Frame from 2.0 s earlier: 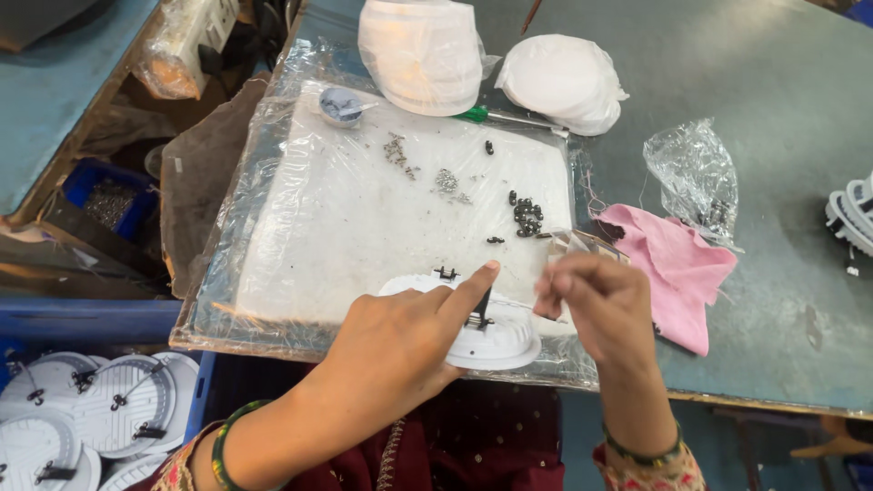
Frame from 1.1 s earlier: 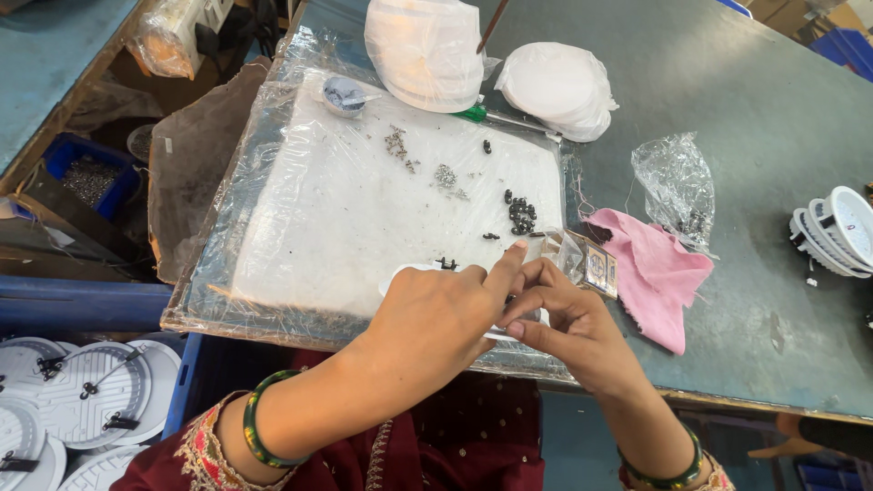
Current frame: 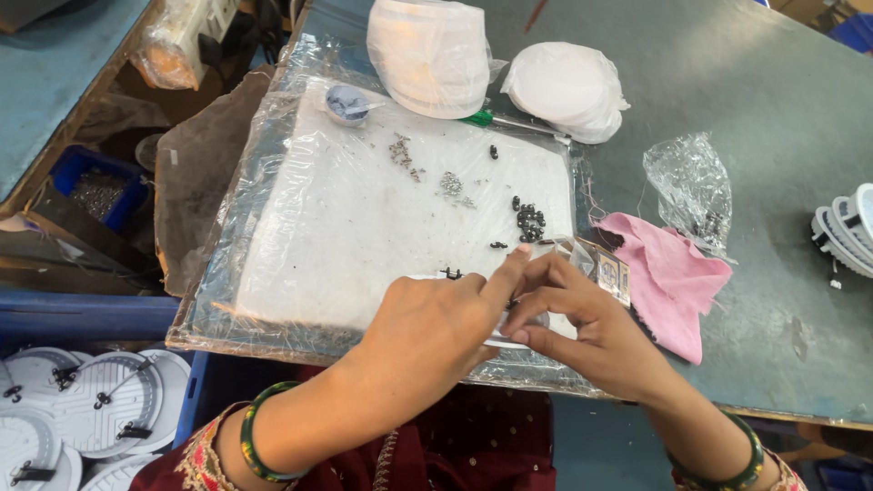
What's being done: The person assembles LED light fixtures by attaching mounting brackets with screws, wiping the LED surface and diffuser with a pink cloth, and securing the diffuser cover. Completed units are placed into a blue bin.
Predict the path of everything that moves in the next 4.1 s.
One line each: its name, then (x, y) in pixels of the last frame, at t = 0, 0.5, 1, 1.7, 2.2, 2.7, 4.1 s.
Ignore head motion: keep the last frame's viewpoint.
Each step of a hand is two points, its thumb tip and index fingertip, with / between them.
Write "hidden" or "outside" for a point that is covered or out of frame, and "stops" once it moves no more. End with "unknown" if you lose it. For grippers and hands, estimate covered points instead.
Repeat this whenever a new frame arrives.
round white LED light fixture: (480, 318) (499, 325) (499, 323) (497, 324) (495, 320) (486, 318) (514, 333)
olive green electric screwdriver: (536, 14) (536, 14) (536, 14) (536, 14) (536, 14) (536, 14) outside
left hand: (496, 352)/(517, 248) (486, 357)/(517, 252) (486, 357)/(525, 255) (478, 360)/(528, 255) (492, 354)/(526, 256) (491, 341)/(528, 253) (489, 356)/(521, 256)
right hand: (517, 343)/(512, 335) (554, 332)/(547, 334) (550, 337)/(544, 337) (540, 348)/(535, 344) (518, 351)/(512, 343) (521, 350)/(518, 338) outside

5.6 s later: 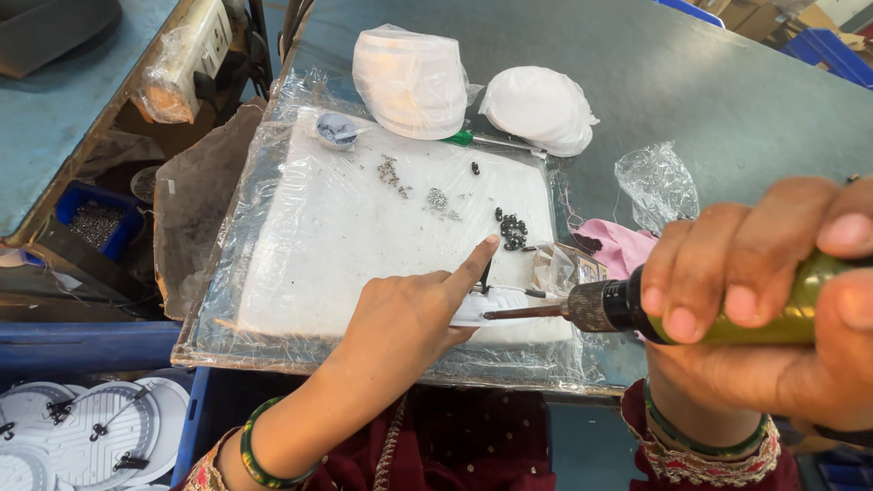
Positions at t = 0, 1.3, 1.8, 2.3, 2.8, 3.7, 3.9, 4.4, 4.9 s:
round white LED light fixture: (480, 307) (486, 288) (488, 298) (485, 302) (479, 286) (437, 263) (432, 258) (420, 246) (438, 251)
olive green electric screwdriver: (709, 303) (656, 246) (712, 235) (679, 116) (662, 93) stops
left hand: (472, 332)/(487, 235) (469, 310)/(494, 224) (475, 319)/(488, 224) (484, 328)/(485, 227) (490, 320)/(485, 216) (436, 272)/(416, 196) (425, 272)/(406, 200) (415, 251)/(387, 194) (404, 270)/(367, 231)
right hand: (864, 309)/(815, 260) (796, 229)/(757, 247) (765, 199)/(774, 172) (624, 120)/(633, 85) (493, 293)/(504, 260) (465, 266)/(477, 232) (455, 278)/(477, 228) (444, 275)/(462, 238) (473, 296)/(480, 256)

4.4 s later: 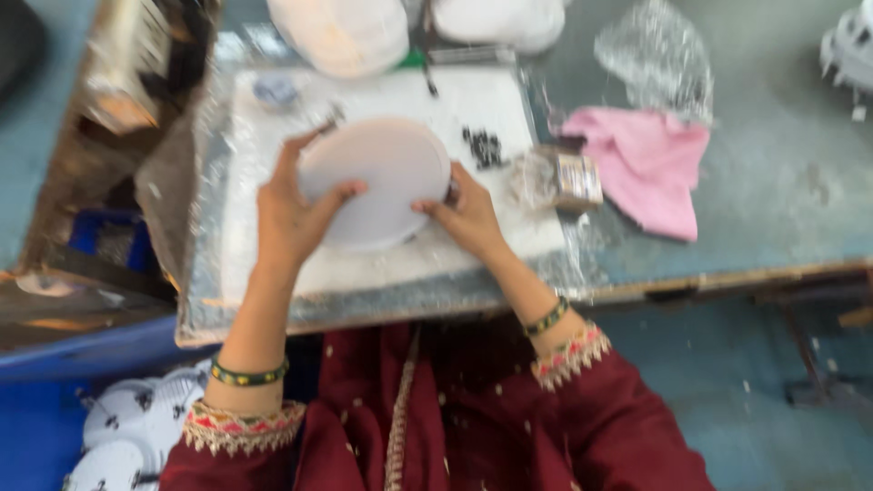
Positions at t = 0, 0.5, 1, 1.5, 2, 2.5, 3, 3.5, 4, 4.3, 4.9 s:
round white LED light fixture: (375, 183) (391, 183) (386, 201) (388, 197) (358, 202) (367, 215) (376, 227) (394, 199) (385, 196) (410, 226) (390, 251)
left hand: (364, 187)/(319, 134) (353, 209)/(318, 179) (387, 197)/(368, 147) (373, 173)/(361, 156) (351, 190)/(342, 171) unknown
right hand: (412, 208)/(426, 166) (435, 221)/(442, 179) (415, 186)/(407, 156) (479, 337)/(480, 331) (466, 307)/(468, 292) (481, 314)/(486, 298) (469, 379)/(459, 364) (477, 318)/(483, 309) (459, 349)/(465, 343) (495, 337)/(488, 321) (413, 272)/(430, 244)

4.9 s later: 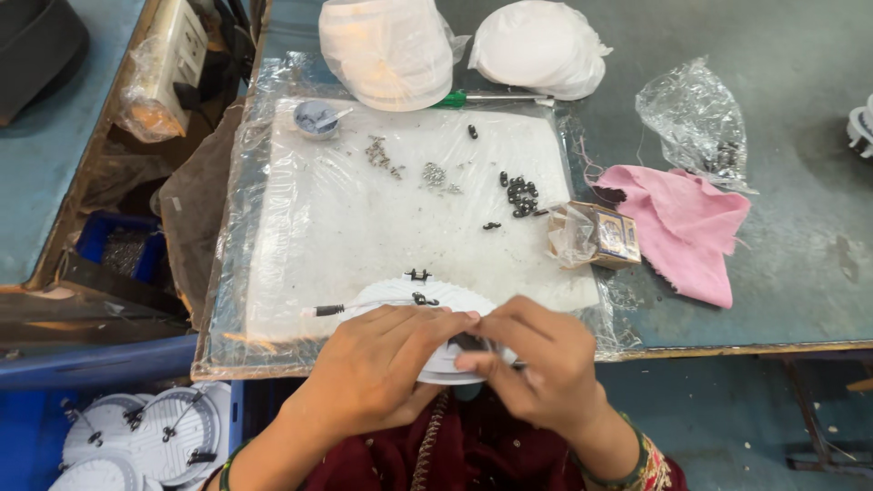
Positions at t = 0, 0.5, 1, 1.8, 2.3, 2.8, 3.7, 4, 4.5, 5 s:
round white LED light fixture: (430, 327) (439, 336) (436, 323) (449, 306) (441, 306) (435, 323) (414, 331) (411, 332) (421, 332) (425, 330)
left hand: (453, 372)/(460, 312) (443, 372)/(443, 298) (449, 359)/(447, 299) (433, 337)/(434, 239) (423, 342)/(418, 243) (434, 357)/(418, 266) (428, 362)/(418, 265) (428, 362)/(417, 267) (424, 359)/(415, 262) (425, 367)/(412, 264)
right hand: (454, 355)/(473, 323) (461, 312)/(471, 308) (461, 303)/(469, 296) (477, 202)/(486, 197) (476, 202)/(474, 189) (506, 227)/(503, 221) (462, 354)/(452, 347) (466, 355)/(451, 348) (467, 342)/(468, 339) (465, 350)/(459, 343)

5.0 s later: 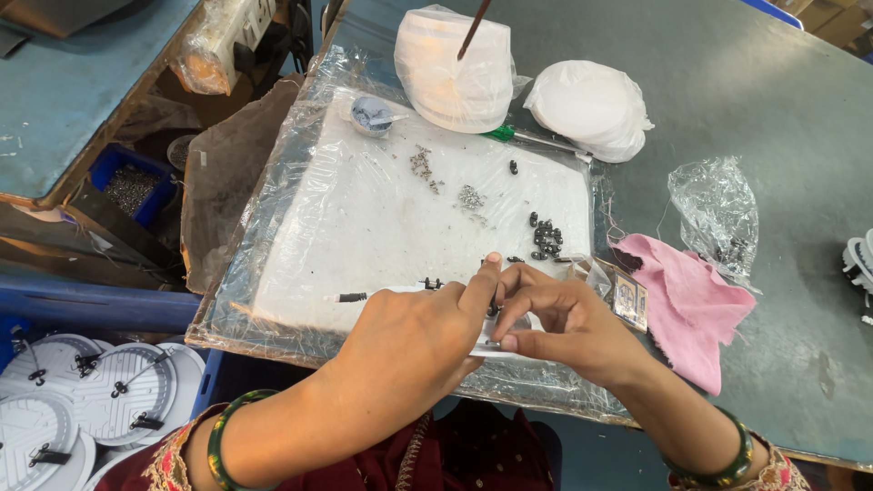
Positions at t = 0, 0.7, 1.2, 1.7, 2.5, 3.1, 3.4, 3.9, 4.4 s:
olive green electric screwdriver: (476, 25) (476, 25) (476, 25) outside (788, 338) (756, 371) (746, 364) (742, 355) (723, 365)
left hand: (470, 359)/(487, 258) (475, 353)/(487, 256) (464, 347)/(462, 248) (459, 364)/(463, 253) (458, 353)/(464, 251) (462, 362)/(464, 254) (460, 363)/(465, 255) (463, 358)/(468, 253) (470, 345)/(472, 245)
right hand: (509, 352)/(502, 345) (497, 342)/(507, 310) (497, 319)/(498, 299) outside outside outside outside outside outside

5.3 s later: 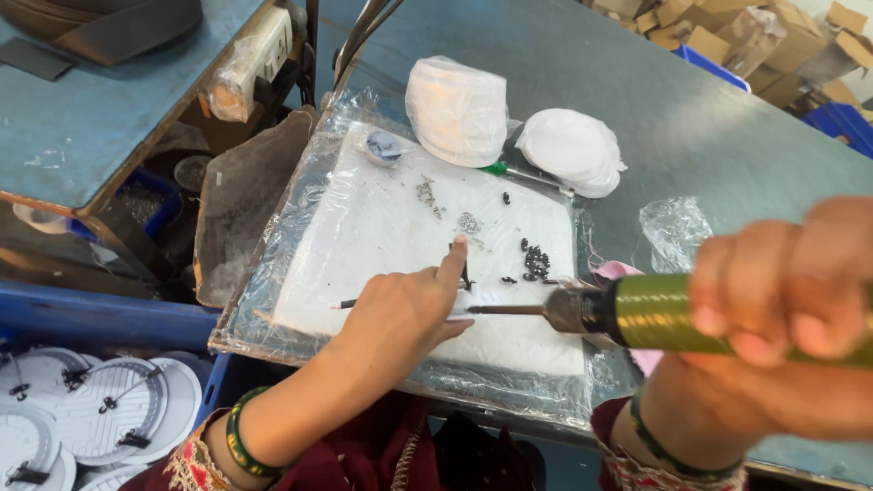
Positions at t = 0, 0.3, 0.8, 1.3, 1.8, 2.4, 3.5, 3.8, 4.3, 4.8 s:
round white LED light fixture: (461, 303) (469, 316) (465, 304) (468, 303) (468, 302) (461, 304) (347, 306) (249, 313) outside outside
olive green electric screwdriver: (668, 311) (690, 312) (687, 313) (681, 305) (678, 295) (664, 288) (694, 148) (620, 114) hidden hidden
left hand: (467, 327)/(457, 242) (460, 341)/(465, 251) (461, 332)/(467, 240) (463, 329)/(466, 240) (463, 326)/(466, 239) (463, 325)/(458, 238) (285, 311)/(296, 298) (166, 324)/(197, 313) outside outside
right hand: outside/(827, 331) outside (818, 345)/(831, 363) (803, 332)/(819, 352) (810, 331)/(820, 340) (839, 302)/(806, 321) (705, 197)/(669, 172) (590, 204)/(630, 166) (334, 337)/(325, 311) (333, 322)/(329, 306)

